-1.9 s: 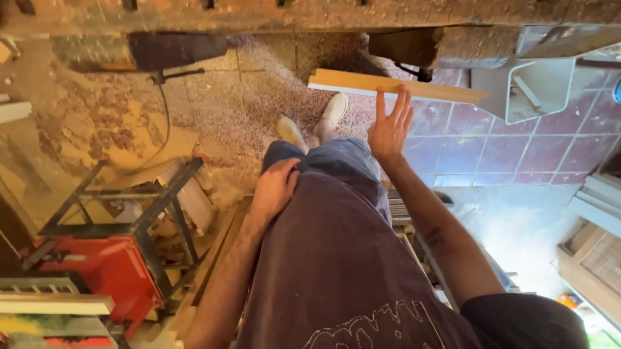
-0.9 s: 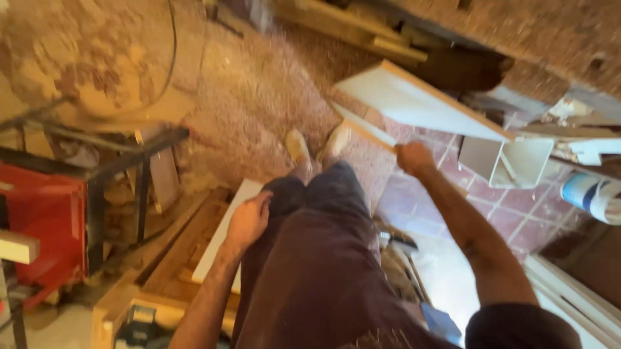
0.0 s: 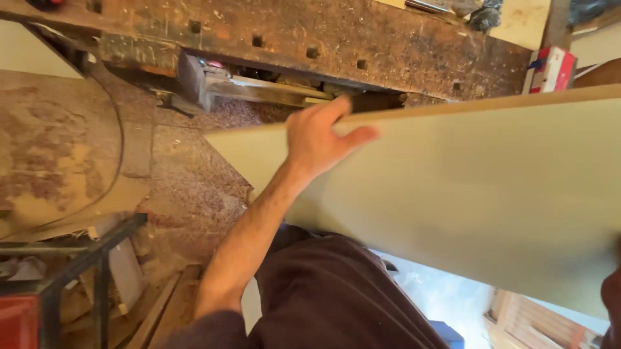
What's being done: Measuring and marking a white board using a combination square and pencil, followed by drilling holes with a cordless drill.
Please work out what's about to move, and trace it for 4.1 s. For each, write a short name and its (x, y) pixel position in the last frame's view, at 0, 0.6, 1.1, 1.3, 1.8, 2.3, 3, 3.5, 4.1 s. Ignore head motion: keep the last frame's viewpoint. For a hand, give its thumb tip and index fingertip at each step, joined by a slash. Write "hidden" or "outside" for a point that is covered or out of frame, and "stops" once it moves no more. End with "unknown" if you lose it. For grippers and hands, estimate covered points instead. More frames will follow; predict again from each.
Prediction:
white board: (437, 184) (386, 105) (387, 62) (382, 46) (373, 41) (355, 54) outside (271, 12) (271, 12)
left hand: (376, 136)/(338, 128) (477, 35)/(439, 32) outside outside outside outside outside (156, 127)/(149, 121) (180, 311)/(175, 311)

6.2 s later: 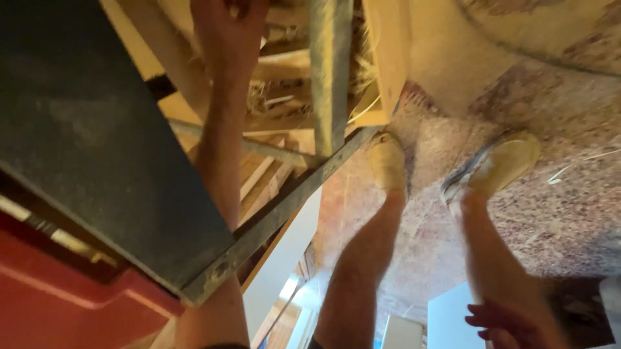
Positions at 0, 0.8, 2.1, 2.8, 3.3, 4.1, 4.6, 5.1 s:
left hand: outside (234, 169)/(228, 163) unknown
right hand: (491, 330)/(479, 305) (482, 340)/(473, 320) outside outside outside outside outside outside

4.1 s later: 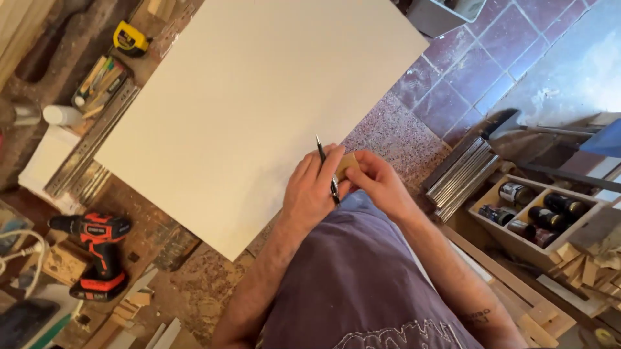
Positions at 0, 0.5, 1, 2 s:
small wooden block: (346, 165) (315, 29) outside outside
black mechanical pencil: (327, 170) (287, 39) outside outside
left hand: (352, 174)/(344, 147) (324, 47)/(306, 14) outside outside
right hand: (344, 171)/(339, 158) (394, 56)/(375, 55) outside outside

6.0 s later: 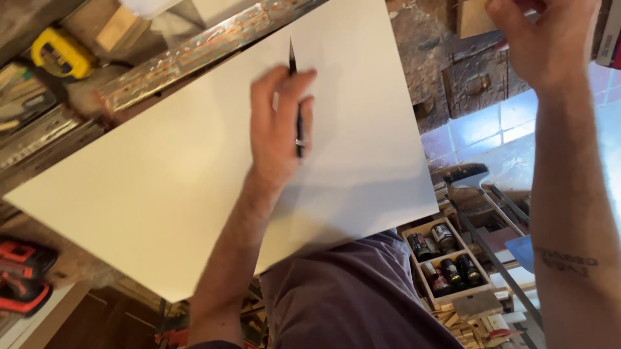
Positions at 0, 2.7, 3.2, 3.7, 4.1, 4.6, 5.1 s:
small wooden block: (477, 16) (472, 31) stops
black mechanical pencil: (296, 99) (202, 207) stops
red and black cordless drill: (21, 276) (116, 327) (388, 47) (400, 21) (397, 19) (389, 19) (128, 235)
left hand: (302, 95)/(306, 74) (13, 281)/(25, 233) (314, 89)/(314, 55) (314, 65)/(313, 50) (317, 58)/(312, 52) (297, 61)/(289, 60) (152, 243)/(117, 212)
right hand: outside (386, 118)/(417, 90) (376, 47)/(355, 36) (381, 46)/(359, 15) (385, 44)/(357, 13) (389, 48)/(359, 20) (310, 76)/(299, 68)

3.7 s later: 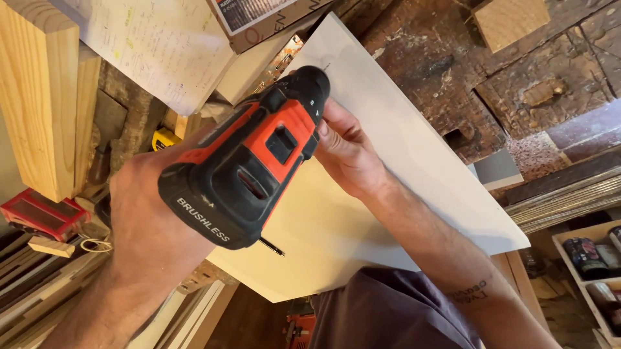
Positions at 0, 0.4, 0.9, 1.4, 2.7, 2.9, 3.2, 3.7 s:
red and black cordless drill: (247, 160) (245, 157) (242, 153) (194, 282) (211, 282) (232, 286) (218, 288) (233, 287)
left hand: (232, 181)/(220, 173) (235, 172)/(222, 172) (219, 178)/(204, 185) (208, 290)/(176, 273) (209, 284)/(196, 279) (223, 284)/(212, 273) (210, 291)/(204, 282) (131, 343)/(118, 331)
right hand: (319, 127)/(294, 94) (317, 127)/(289, 95) (314, 138)/(284, 109) (276, 156)/(263, 153) unknown

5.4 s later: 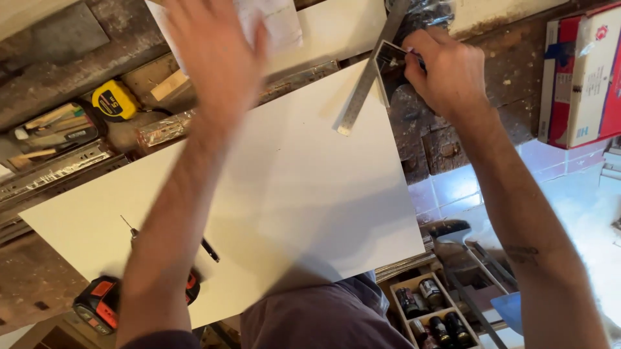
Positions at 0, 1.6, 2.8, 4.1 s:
black mechanical pencil: (209, 249) (209, 249) (209, 249) (241, 159)
combination square: (380, 63) (376, 61) (370, 98) (367, 65)
right hand: (409, 57)/(409, 50) (359, 79)/(386, 38) (371, 84)/(380, 72) (361, 78)/(381, 34)

